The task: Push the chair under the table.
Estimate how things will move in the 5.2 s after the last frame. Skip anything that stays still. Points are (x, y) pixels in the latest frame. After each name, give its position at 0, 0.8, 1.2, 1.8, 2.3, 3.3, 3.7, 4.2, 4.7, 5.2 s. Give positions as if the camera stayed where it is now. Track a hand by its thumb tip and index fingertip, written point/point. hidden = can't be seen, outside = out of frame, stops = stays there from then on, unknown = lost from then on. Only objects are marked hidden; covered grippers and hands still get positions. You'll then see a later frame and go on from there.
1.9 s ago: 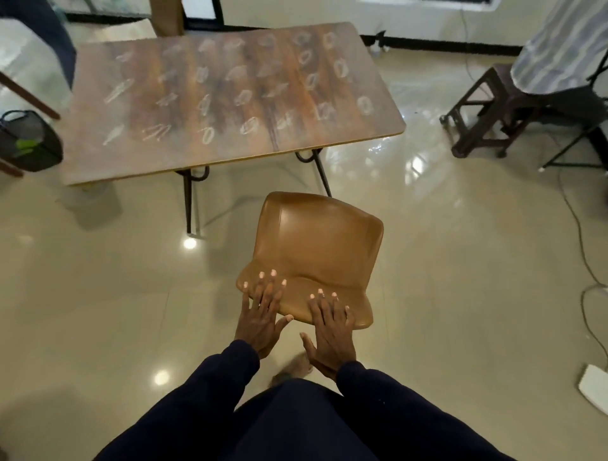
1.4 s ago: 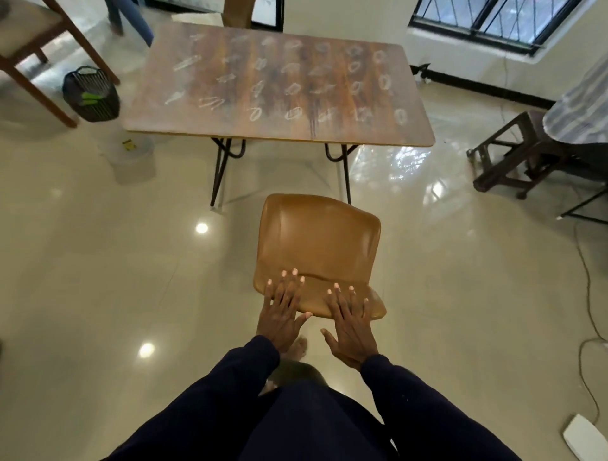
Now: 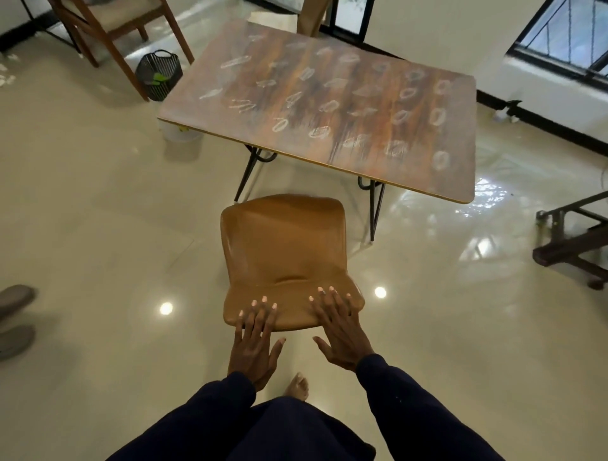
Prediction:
brown chair with bare seat: (287, 261) (297, 236) (295, 232) (296, 253) (293, 253) (286, 260) (290, 252) (292, 250) (272, 247) (272, 247)
left hand: (280, 338)/(271, 308) (277, 270)/(266, 238) (249, 249)/(247, 221) (212, 277)/(221, 251) (219, 285)/(224, 261) (205, 314)/(213, 287) (216, 298)/(222, 270) (220, 293)/(224, 269) (230, 299)/(239, 266) (350, 286)/(351, 254)
right hand: (313, 342)/(315, 300) (299, 301)/(307, 261) (272, 283)/(286, 244) (239, 314)/(257, 271) (240, 326)/(260, 286) (235, 355)/(248, 302) (248, 339)/(260, 290) (253, 332)/(260, 286) (251, 314)/(273, 280) (376, 292)/(388, 270)

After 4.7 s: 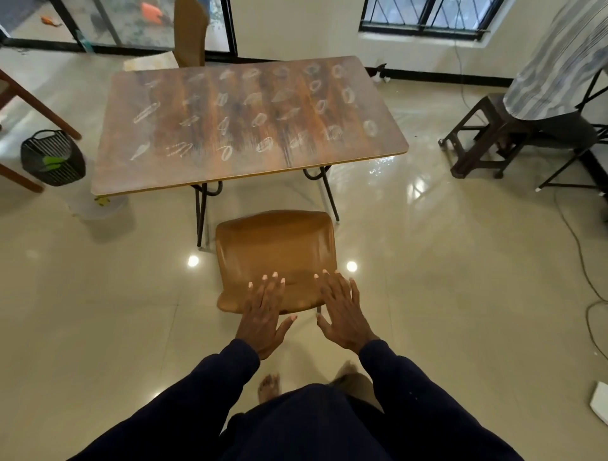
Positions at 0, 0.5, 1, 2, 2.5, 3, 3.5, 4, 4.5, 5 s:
left hand: (293, 313)/(281, 283) (381, 247)/(366, 224) (437, 175)/(420, 162) (449, 54)/(434, 50) (419, 24)/(404, 26) (370, 3)/(358, 4) outside outside outside outside
right hand: (315, 316)/(317, 278) (402, 242)/(397, 222) (458, 169)/(448, 160) (459, 53)/(451, 46) (426, 24)/(417, 22) outside outside outside outside outside

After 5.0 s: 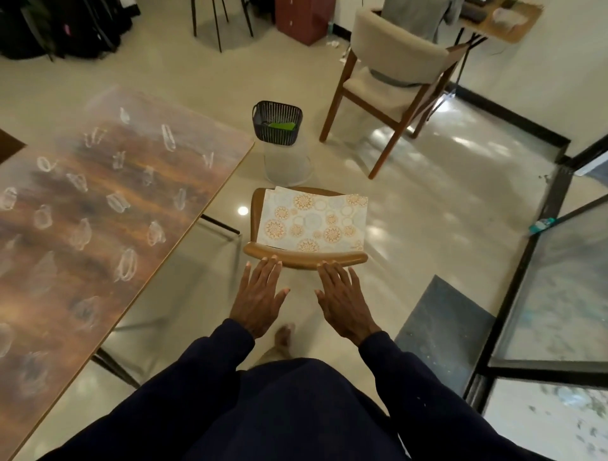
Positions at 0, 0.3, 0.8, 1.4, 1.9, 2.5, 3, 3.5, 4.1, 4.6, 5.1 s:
brown chair with patterned mat: (306, 233) (307, 235) (306, 239) (312, 243) (314, 255) (318, 293) (321, 306) (310, 304) (284, 312) (277, 311) (236, 304)
left hand: (284, 288)/(276, 266) (284, 265)/(275, 247) (289, 260)/(277, 243) (311, 270)/(296, 247) (347, 293)/(322, 278) (387, 341)/(355, 336) (405, 354)/(374, 350) (401, 329)/(376, 334) (374, 301)/(354, 314) (365, 307)/(340, 316) (294, 331)/(266, 331)
right hand: (320, 291)/(324, 273) (320, 264)/(324, 254) (314, 270)/(322, 254) (341, 273)/(334, 254) (381, 287)/(359, 269) (411, 323)/(381, 309) (415, 330)/(389, 310) (401, 303)/(371, 285) (361, 271)/(336, 273) (350, 279)/(338, 282) (293, 295)/(289, 290)

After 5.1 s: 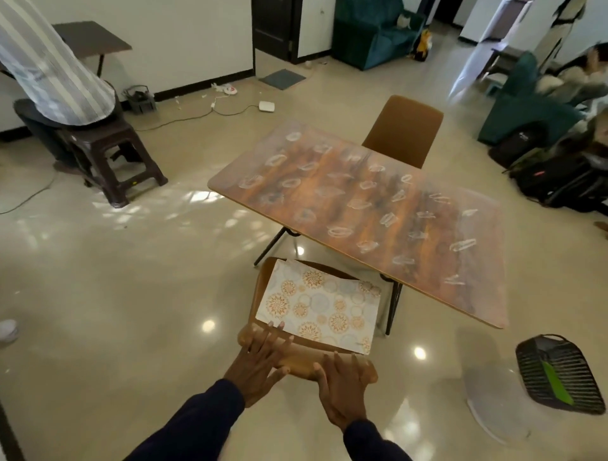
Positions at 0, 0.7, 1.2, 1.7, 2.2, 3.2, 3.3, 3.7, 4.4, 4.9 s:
brown chair with patterned mat: (312, 321) (304, 333) (307, 328) (297, 341) (302, 337) (309, 338) (309, 339) (311, 336) (290, 316) (290, 316)
left hand: (282, 365)/(284, 336) (240, 350)/(253, 327) (250, 349)/(256, 330) (226, 376)/(243, 349) (232, 360)/(246, 335) (247, 355)/(255, 336) (246, 355)/(255, 336) (247, 355)/(253, 339) (287, 376)/(298, 352) (416, 405)/(413, 376)
right hand: (318, 365)/(324, 367) (275, 357)/(287, 359) (283, 355)/(298, 346) (259, 382)/(272, 379) (263, 373)/(280, 364) (274, 370)/(293, 362) (272, 372)/(291, 364) (274, 374)/(296, 360) (318, 394)/(332, 377) (462, 435)/(461, 410)

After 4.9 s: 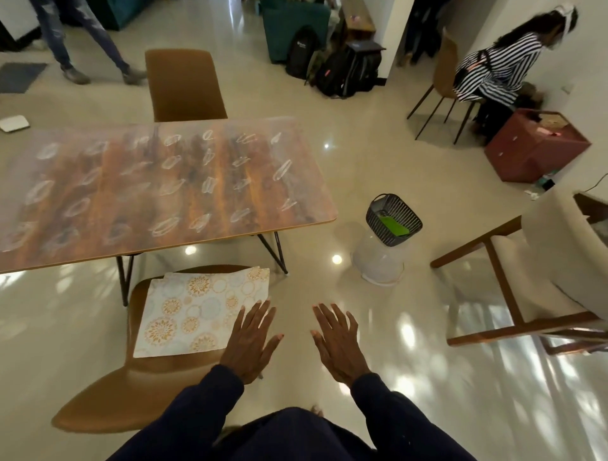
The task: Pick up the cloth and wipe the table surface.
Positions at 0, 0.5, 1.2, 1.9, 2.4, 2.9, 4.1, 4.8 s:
green cloth: (394, 226) (394, 226) (394, 226) (394, 226) (387, 226) (399, 202) (322, 151) (301, 187)
left hand: (280, 333)/(273, 311) (346, 266)/(341, 251) (384, 199)/(377, 199) (383, 203)/(377, 203) (375, 205)/(371, 203) (383, 190)/(379, 187) (314, 168)/(306, 173) (309, 217)/(300, 220)
right hand: (316, 328)/(315, 307) (376, 270)/(373, 259) (404, 204)/(403, 199) (395, 227)/(394, 217) (386, 230)/(384, 221) (401, 207)/(402, 203) (320, 148)/(315, 150) (298, 194)/(282, 191)

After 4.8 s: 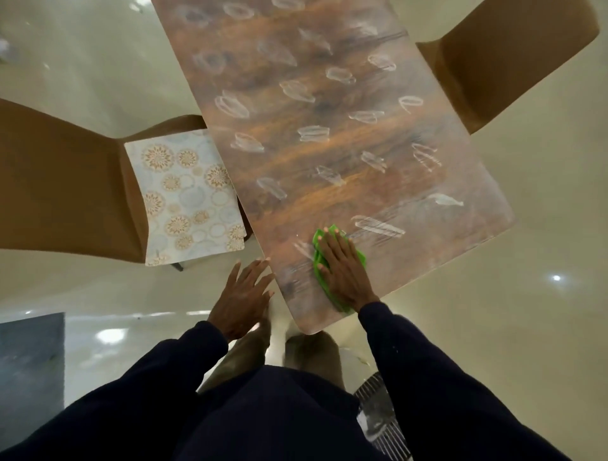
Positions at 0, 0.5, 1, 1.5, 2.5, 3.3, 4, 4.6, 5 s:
green cloth: (335, 264) (325, 298) (327, 299) (314, 304) (297, 293) (361, 287) (366, 244) (356, 256) (374, 240)
left hand: (267, 291)/(270, 277) (262, 297)/(265, 282) (264, 290)/(265, 275) (266, 295)/(267, 275) (261, 291)/(260, 272) (299, 279)/(295, 258) (322, 271)/(311, 248) stops
right hand: (320, 262)/(322, 235) (312, 292)/(314, 270) (311, 299)/(309, 276) (303, 303)/(299, 279) (284, 294)/(280, 271) (351, 273)/(352, 254) (353, 234)/(356, 215) (340, 256)/(333, 236) (358, 231)/(355, 212)

